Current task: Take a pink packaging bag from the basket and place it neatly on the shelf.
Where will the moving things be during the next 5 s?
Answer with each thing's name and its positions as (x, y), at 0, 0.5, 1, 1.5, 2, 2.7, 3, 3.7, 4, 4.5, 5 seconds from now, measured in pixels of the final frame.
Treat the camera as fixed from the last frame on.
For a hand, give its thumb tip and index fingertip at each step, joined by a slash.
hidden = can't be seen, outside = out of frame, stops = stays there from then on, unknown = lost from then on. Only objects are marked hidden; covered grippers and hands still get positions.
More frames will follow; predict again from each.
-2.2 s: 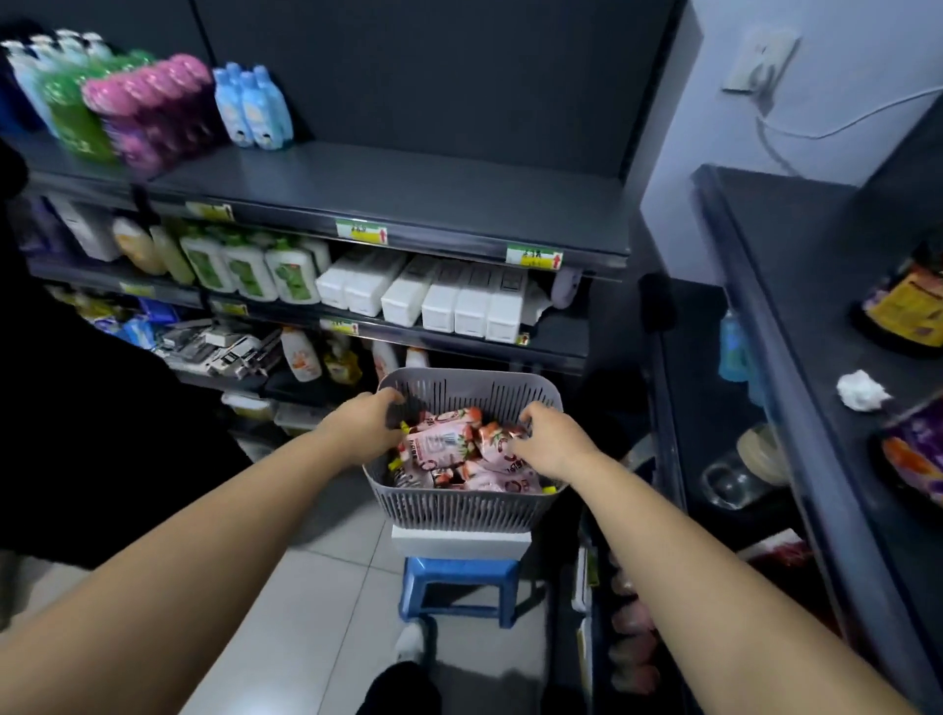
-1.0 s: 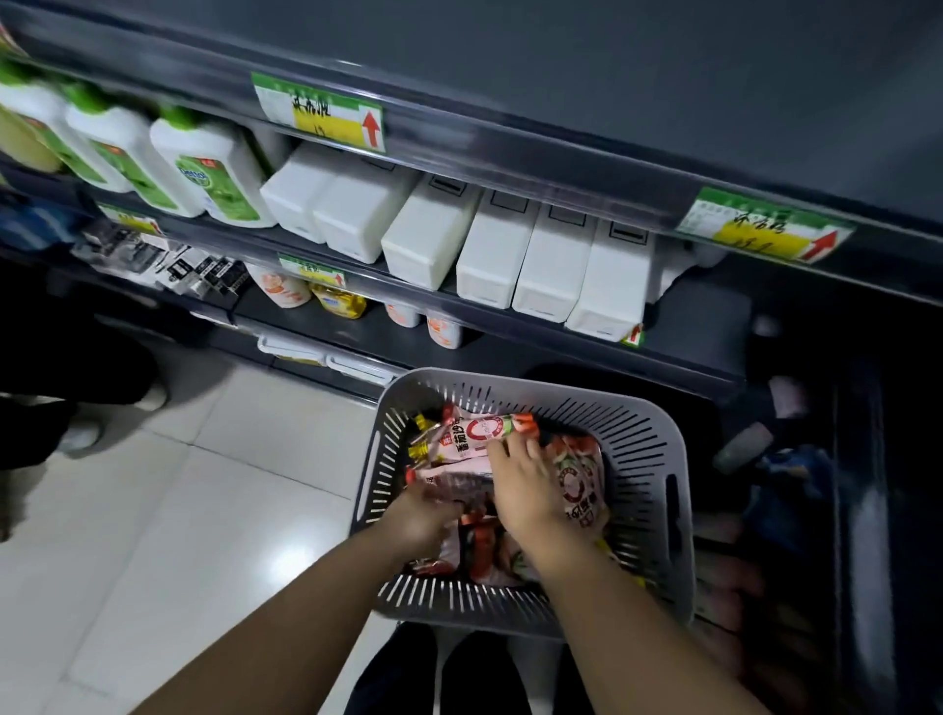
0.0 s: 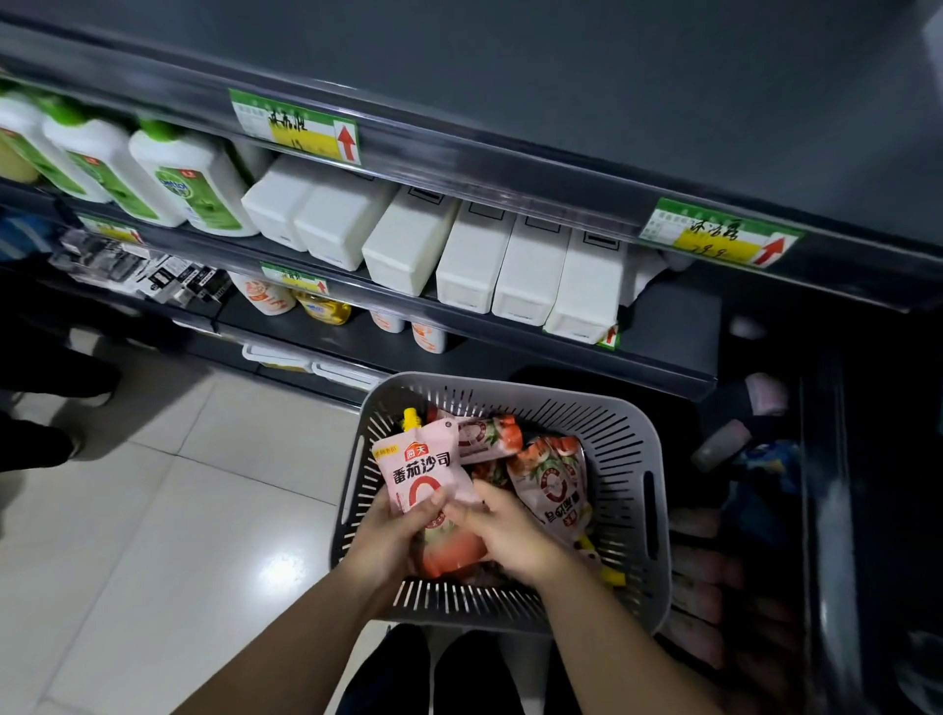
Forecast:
pink ketchup pouch with yellow cap: (430, 495) (420, 501) (412, 501) (410, 505) (417, 489) (577, 517) outside hidden hidden hidden hidden
pink ketchup pouch with yellow cap: (479, 438) (474, 437) (453, 452) (452, 459) (494, 510) (744, 682) outside hidden hidden hidden hidden
left hand: (444, 496)/(444, 481) (435, 509)/(430, 495) (433, 503)/(423, 491) (432, 509)/(419, 496) (434, 491)/(434, 480) (596, 596)/(617, 537) unknown
right hand: (439, 503)/(435, 491) (501, 435)/(502, 417) (476, 444)/(463, 412) (461, 472)/(451, 444) (471, 514)/(494, 496) (717, 713)/(750, 641) outside unknown

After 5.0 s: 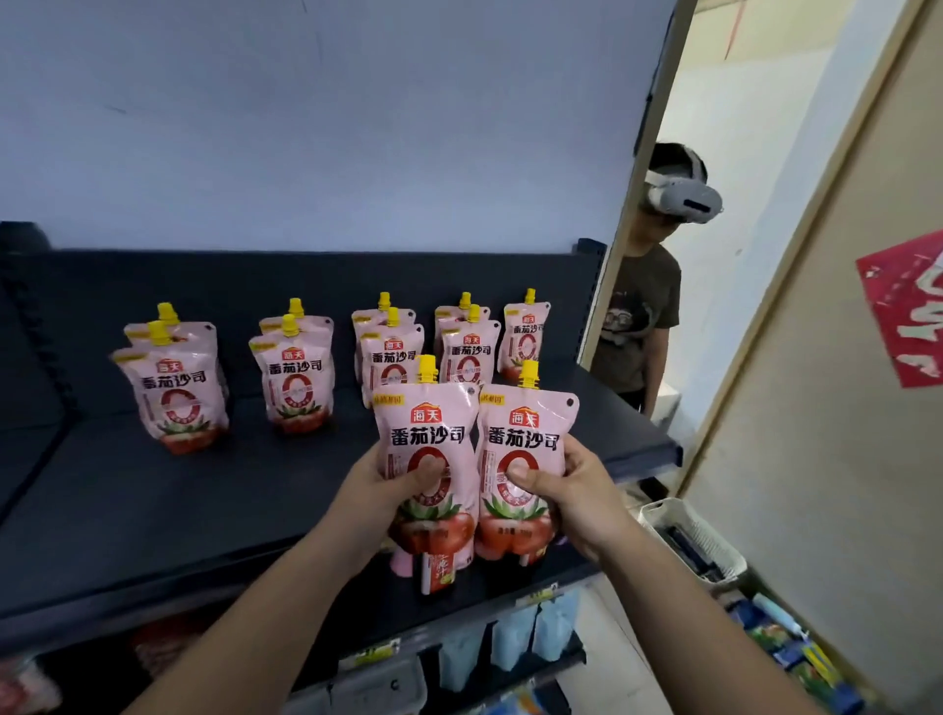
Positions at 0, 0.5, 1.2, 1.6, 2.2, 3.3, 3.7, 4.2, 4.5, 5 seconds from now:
pink ketchup pouch with yellow cap: (429, 466) (495, 385) (532, 346) (554, 349) (543, 350) (585, 372) (580, 369) stops
pink ketchup pouch with yellow cap: (522, 470) (557, 402) (558, 365) (556, 366) (539, 362) (537, 344) stops
left hand: (443, 467)/(438, 445) (503, 395)/(493, 378) (520, 361)/(512, 344) (541, 363)/(509, 361) (517, 370)/(508, 358) (575, 410)/(561, 380) (568, 415)/(555, 389) (564, 423)/(551, 387) (564, 424)/(545, 391) (564, 423)/(541, 393)
right hand: (505, 474)/(509, 440) (547, 406)/(546, 383) (548, 374)/(547, 355) (552, 375)/(546, 356) (537, 383)/(542, 362) (586, 347)/(570, 352) (584, 345)/(568, 347) (571, 416)/(564, 399) stops

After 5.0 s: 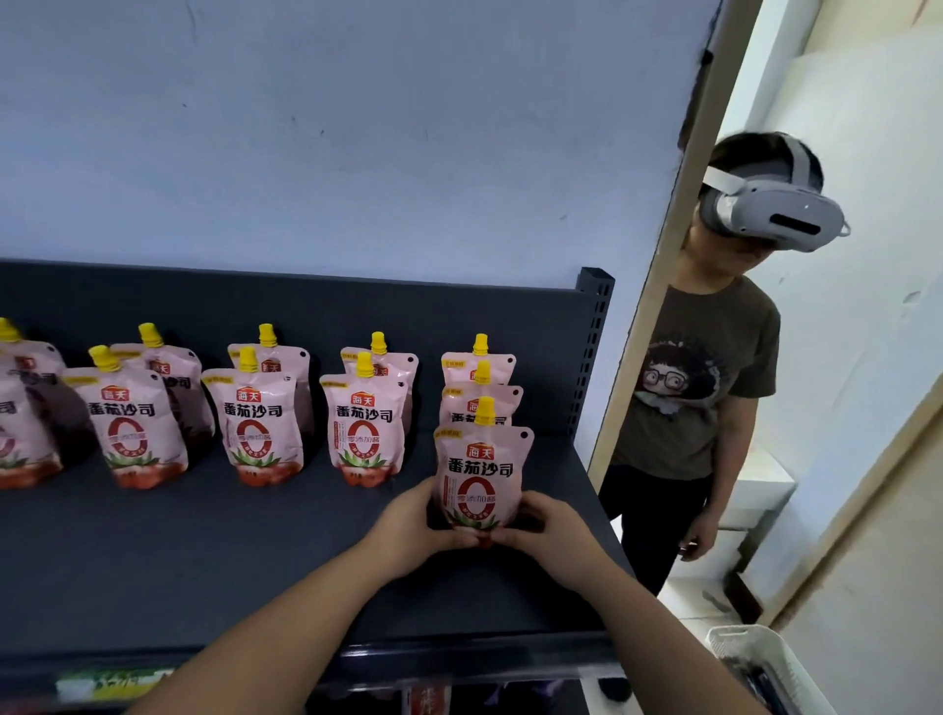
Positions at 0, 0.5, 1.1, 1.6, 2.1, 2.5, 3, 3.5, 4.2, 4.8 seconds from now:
pink ketchup pouch with yellow cap: (480, 479) (481, 481) (438, 499) hidden hidden hidden hidden hidden hidden hidden
left hand: (476, 544)/(464, 487) (467, 560)/(443, 494) outside outside unknown
right hand: (490, 537)/(494, 506) (497, 547)/(502, 506) (174, 565)/(205, 546) outside unknown

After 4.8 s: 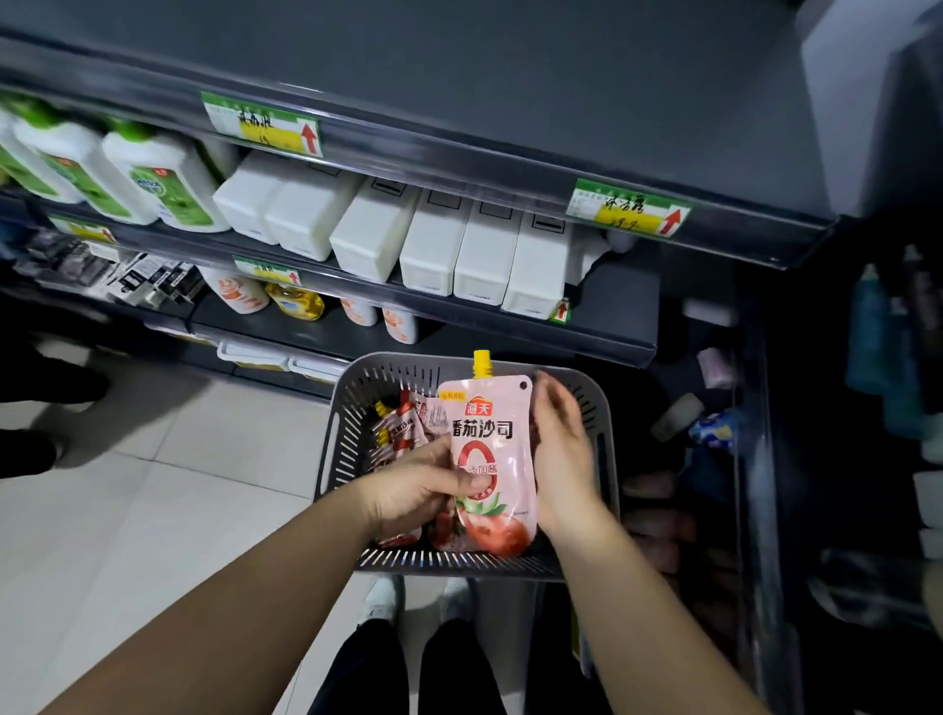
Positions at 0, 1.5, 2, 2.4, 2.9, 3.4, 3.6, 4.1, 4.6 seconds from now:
pink ketchup pouch with yellow cap: (489, 463) (448, 465) (445, 486) (445, 452) (441, 441) (384, 457) (381, 468) (382, 476) (383, 481)
pink ketchup pouch with yellow cap: hidden (520, 442) (520, 442) (520, 442) (520, 442) (512, 445) (505, 439) (474, 436) (447, 461)
left hand: (484, 491)/(498, 451) (437, 474)/(440, 452) (420, 482)/(420, 466) (408, 451)/(415, 438) (442, 432)/(442, 428) (400, 440)/(401, 432) (400, 449)/(399, 439) (398, 456)/(398, 445) (404, 461)/(403, 450)
right hand: (530, 389)/(522, 380) (465, 447)/(496, 429) (470, 487)/(481, 509) (476, 462)/(469, 427) (427, 478)/(455, 442) (523, 465)/(538, 448) (482, 461)/(533, 432) (469, 446)/(493, 402) (459, 482)/(471, 447)

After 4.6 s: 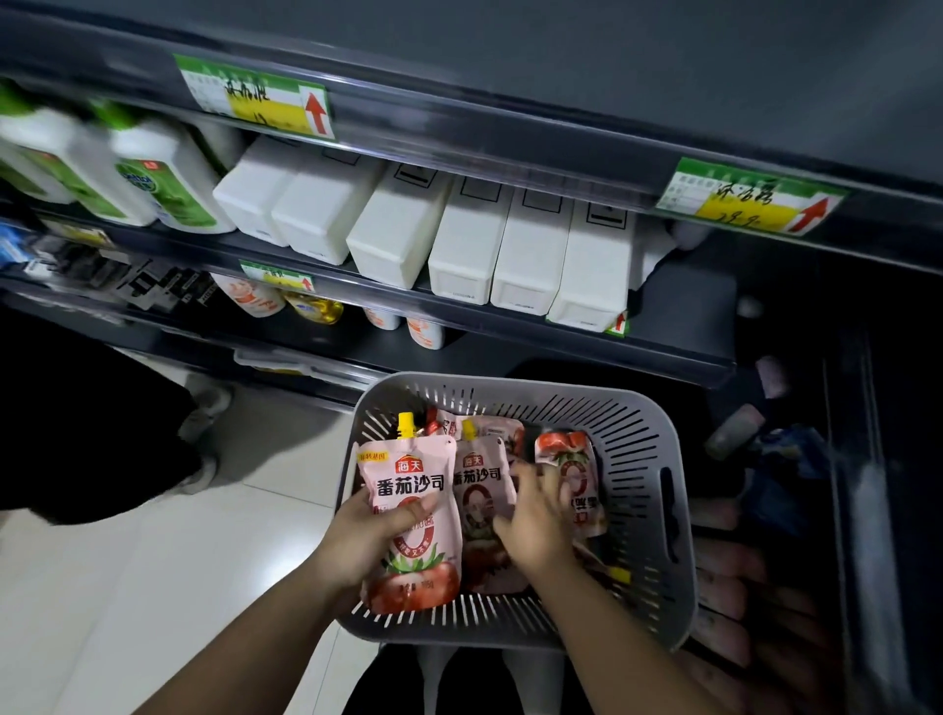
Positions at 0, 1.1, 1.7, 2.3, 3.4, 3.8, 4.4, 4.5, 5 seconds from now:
pink ketchup pouch with yellow cap: (410, 522) (411, 516) (460, 508) (661, 689) hidden hidden hidden hidden hidden
pink ketchup pouch with yellow cap: (483, 498) (519, 515) (628, 556) outside hidden hidden hidden hidden hidden
left hand: (436, 507)/(433, 488) (441, 502)/(436, 486) (505, 520)/(500, 469) outside/(704, 590) unknown
right hand: (495, 516)/(508, 475) (492, 532)/(499, 508) (591, 560)/(602, 515) outside unknown

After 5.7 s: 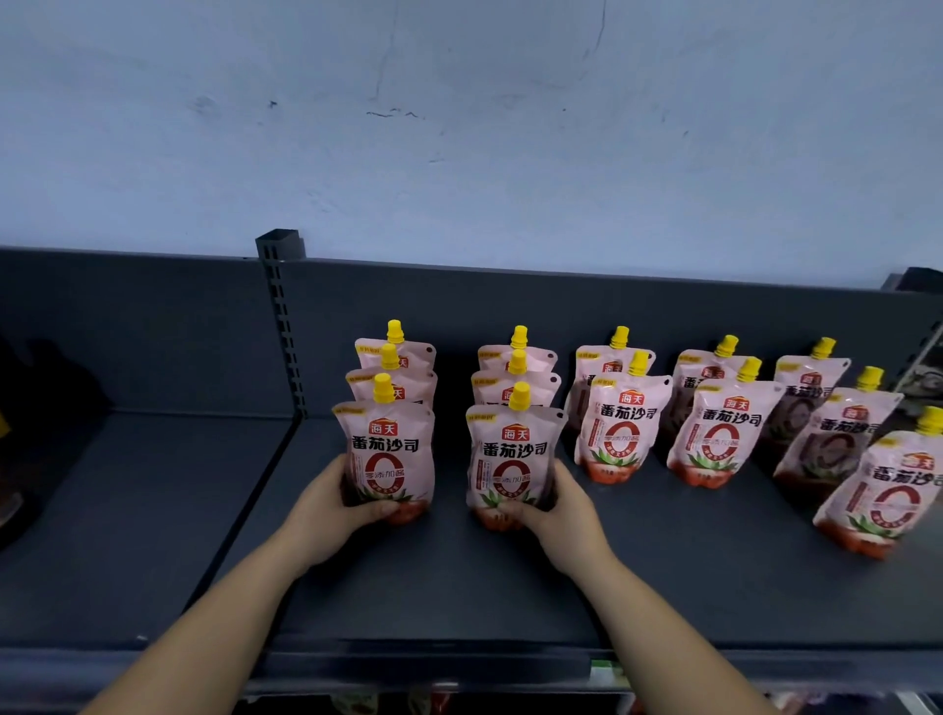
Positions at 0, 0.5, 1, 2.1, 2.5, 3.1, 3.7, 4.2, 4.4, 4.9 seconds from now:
left hand: (395, 509)/(379, 457) (394, 509)/(378, 456) (375, 525)/(353, 476) unknown
right hand: (501, 510)/(519, 468) (502, 512)/(519, 470) (530, 539)/(552, 503) outside unknown

